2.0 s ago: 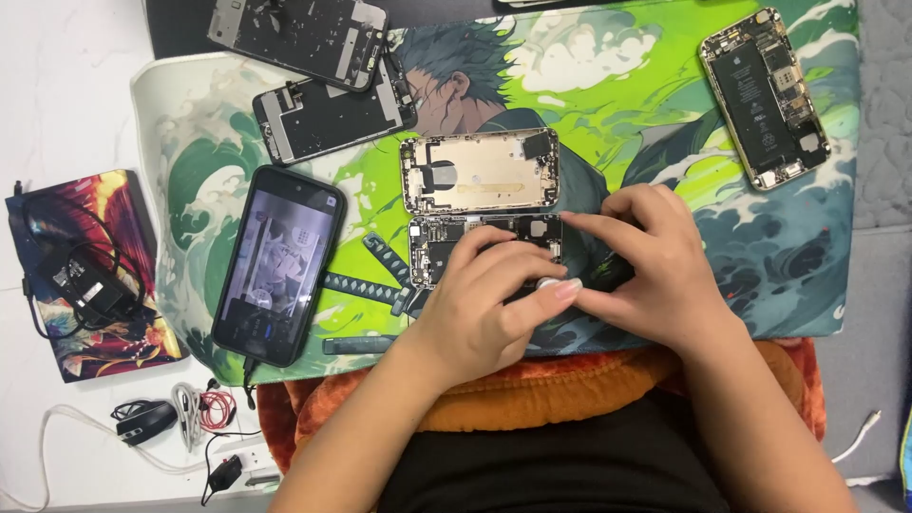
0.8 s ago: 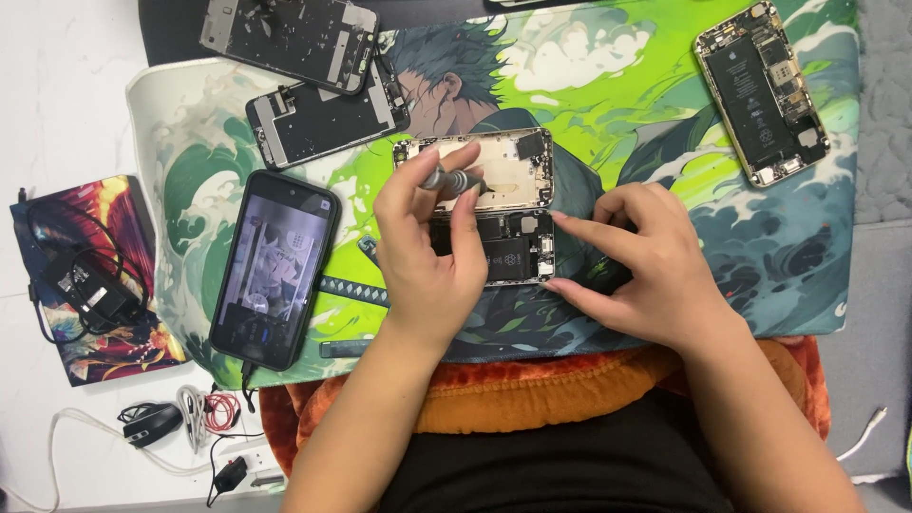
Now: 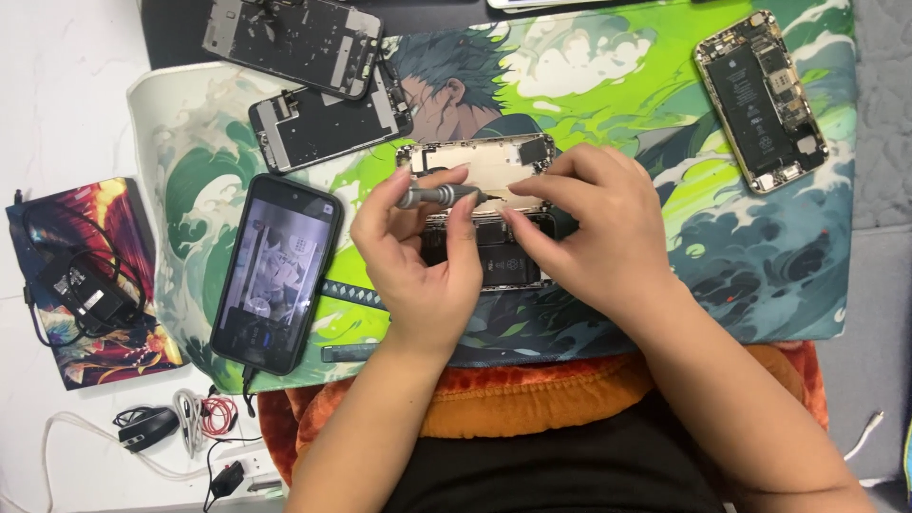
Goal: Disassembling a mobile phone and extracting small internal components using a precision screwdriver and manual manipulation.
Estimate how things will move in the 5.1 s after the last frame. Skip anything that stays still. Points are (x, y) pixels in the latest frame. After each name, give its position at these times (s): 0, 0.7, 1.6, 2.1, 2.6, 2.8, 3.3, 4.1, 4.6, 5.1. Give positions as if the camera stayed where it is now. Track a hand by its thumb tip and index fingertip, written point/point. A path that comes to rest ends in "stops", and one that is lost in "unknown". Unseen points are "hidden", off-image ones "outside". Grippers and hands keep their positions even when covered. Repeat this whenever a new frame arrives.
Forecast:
gray precision screwdriver: (446, 195) (445, 193) (449, 196) (447, 201) (528, 235) (531, 225) (533, 223) (570, 227) (562, 238) (570, 242)
left hand: (470, 206)/(409, 175) (470, 205)/(412, 172) (476, 206)/(417, 175) (472, 210)/(412, 183) (549, 244)/(527, 222) (545, 232)/(528, 203) (547, 235)/(533, 200) (566, 260)/(601, 221) (575, 245)/(598, 231) (574, 259)/(606, 234)
right hand: (512, 211)/(518, 192) (507, 205)/(510, 198) (509, 208)/(509, 197) (533, 229)/(535, 194) (550, 280)/(559, 215) (552, 277)/(562, 214) (551, 276)/(560, 213) (561, 273)/(578, 229) (559, 275)/(556, 214) (572, 278)/(576, 231)

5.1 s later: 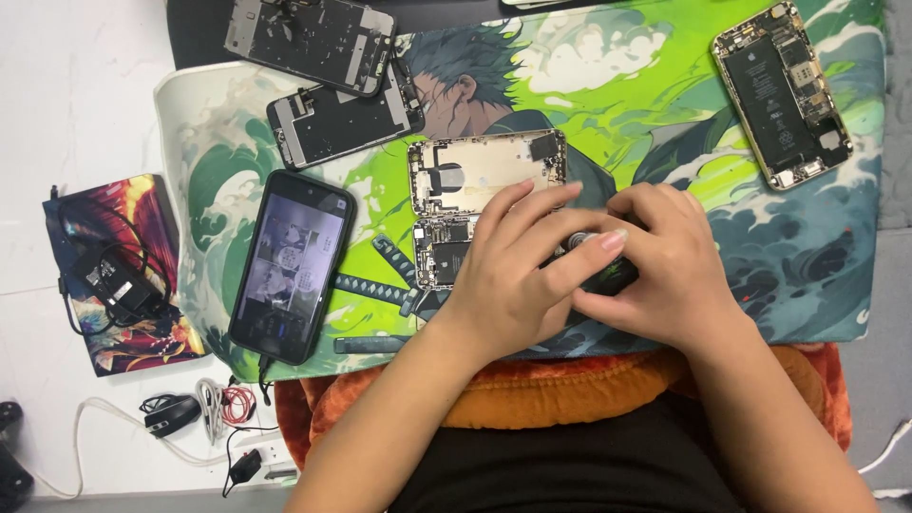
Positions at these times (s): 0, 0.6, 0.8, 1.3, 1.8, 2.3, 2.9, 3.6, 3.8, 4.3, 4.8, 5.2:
gray precision screwdriver: (577, 244) (573, 242) (566, 239) (574, 231) (477, 189) (484, 186) (466, 192) (472, 202) (471, 202) (470, 201) (537, 236) (543, 235)
left hand: (583, 261)/(613, 237) (584, 256)/(608, 235) (594, 246)/(599, 234) (573, 248)/(604, 227) (494, 208)/(455, 168) (501, 202)/(468, 161) (497, 211)/(420, 159) (505, 219)/(429, 177) (503, 218)/(429, 174) (502, 220)/(429, 177) (559, 255)/(536, 206) (562, 251)/(545, 207)
right hand: (582, 280)/(586, 232) (576, 284)/(582, 228) (575, 281)/(572, 222) (572, 276)/(579, 220) (564, 279)/(572, 211) (570, 261)/(576, 207) (542, 218)/(542, 213) (546, 227)/(541, 216) (546, 227)/(541, 216) (544, 228)/(548, 208) (564, 283)/(568, 212) (559, 279)/(567, 211)

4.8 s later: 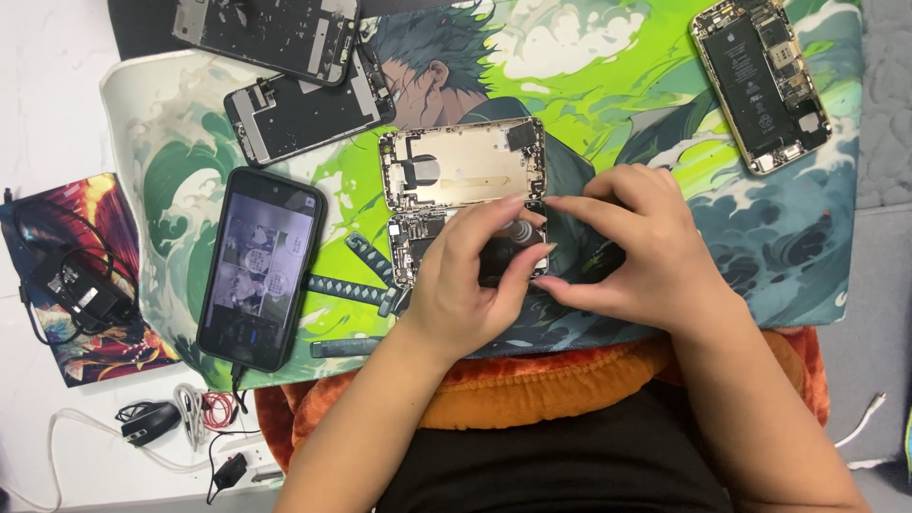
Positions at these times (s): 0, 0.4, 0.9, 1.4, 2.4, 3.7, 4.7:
gray precision screwdriver: (519, 231) (524, 230) (549, 249) (554, 241) (564, 268) (446, 185) (466, 206)
left hand: (542, 250)/(516, 200) (545, 245)/(525, 202) (560, 265)/(586, 248) (553, 258)/(576, 242) (580, 277)/(601, 271) (462, 199)/(422, 173) (486, 222)/(426, 182)
right hand: (548, 277)/(550, 204) (543, 273)/(549, 204) (557, 275)/(561, 212) (551, 273)/(550, 207) (547, 278)/(551, 210) (543, 277)/(546, 206) (546, 231)/(547, 221)

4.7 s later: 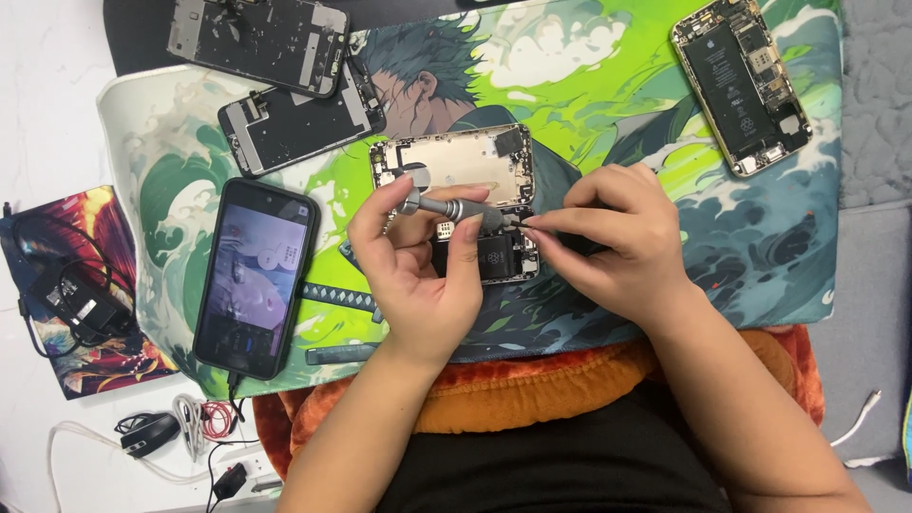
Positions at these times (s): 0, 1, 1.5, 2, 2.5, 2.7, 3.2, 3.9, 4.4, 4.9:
gray precision screwdriver: (453, 209) (459, 211) (463, 212) (464, 212) (464, 212) (465, 212) (297, 264) (359, 271) (365, 275) (371, 278)
left hand: (474, 224)/(412, 186) (478, 226)/(420, 187) (482, 226)/(426, 190) (482, 226)/(426, 190) (481, 226)/(424, 190) (482, 226)/(426, 190) (319, 266)/(240, 263) (381, 268)/(327, 267) (407, 265)/(358, 271) (391, 268)/(374, 276)
right hand: (534, 233)/(535, 223) (536, 229)/(536, 222) (536, 231)/(536, 227) (537, 230)/(537, 226) (536, 231)/(536, 226) (535, 232)/(536, 225) (532, 261)/(526, 210) (516, 277)/(516, 197) stops

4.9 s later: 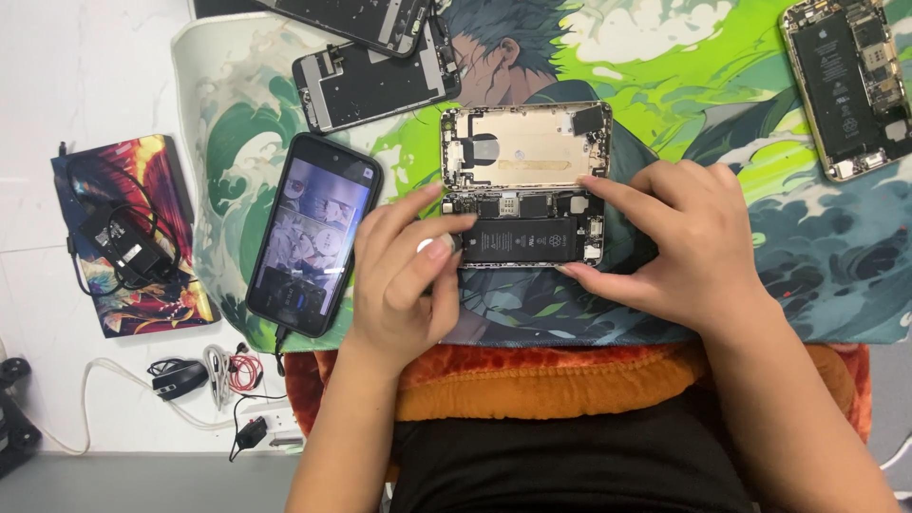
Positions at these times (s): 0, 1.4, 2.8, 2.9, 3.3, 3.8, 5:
gray precision screwdriver: (435, 248) (408, 248) (425, 255) (426, 258) (436, 255) (437, 257) (447, 229)
left hand: (449, 241)/(447, 245) (433, 244)/(385, 252) (441, 280)/(443, 252) (444, 275)/(444, 253) (449, 278)/(453, 251) (439, 289)/(443, 249) (480, 233)/(421, 202)
right hand: (573, 262)/(587, 181) (575, 263)/(587, 181) (568, 262)/(580, 177) (568, 264)/(582, 178) (566, 265)/(580, 179) (563, 266)/(579, 180) (537, 244)/(531, 215)

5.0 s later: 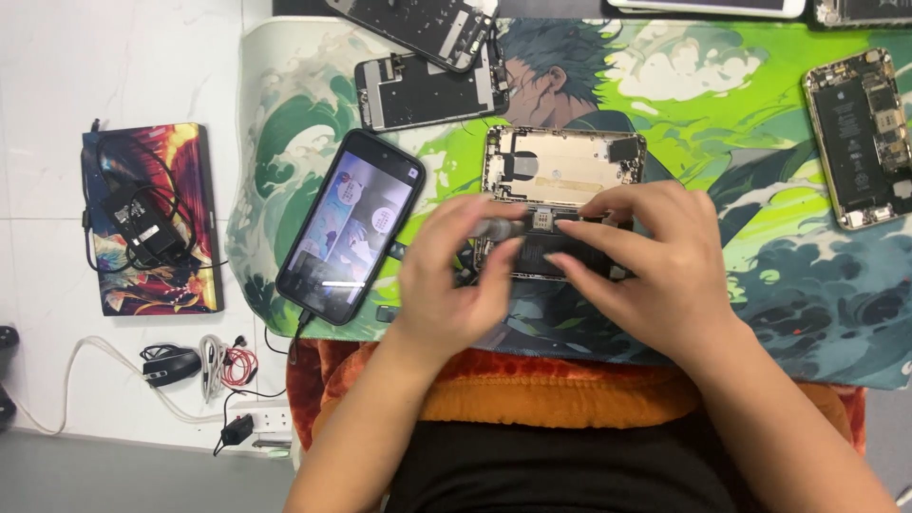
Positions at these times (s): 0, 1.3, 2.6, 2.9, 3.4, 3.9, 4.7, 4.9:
gray precision screwdriver: (494, 228) (530, 190) (541, 206) (550, 195) (519, 192) (501, 181) (506, 177) (508, 178)
left hand: (518, 238)/(482, 198) (541, 208)/(531, 157) (538, 243)/(574, 182) (550, 211)/(556, 162) (535, 208)/(500, 161) (515, 195)/(475, 149) (517, 197)/(485, 145) (520, 196)/(489, 145)
right hand: (564, 254)/(564, 227) (603, 180)/(609, 176) (585, 283)/(599, 201) (582, 285)/(598, 198) (568, 212)/(574, 202) (571, 188)/(580, 159) (567, 233)/(580, 166) (563, 238)/(570, 173)

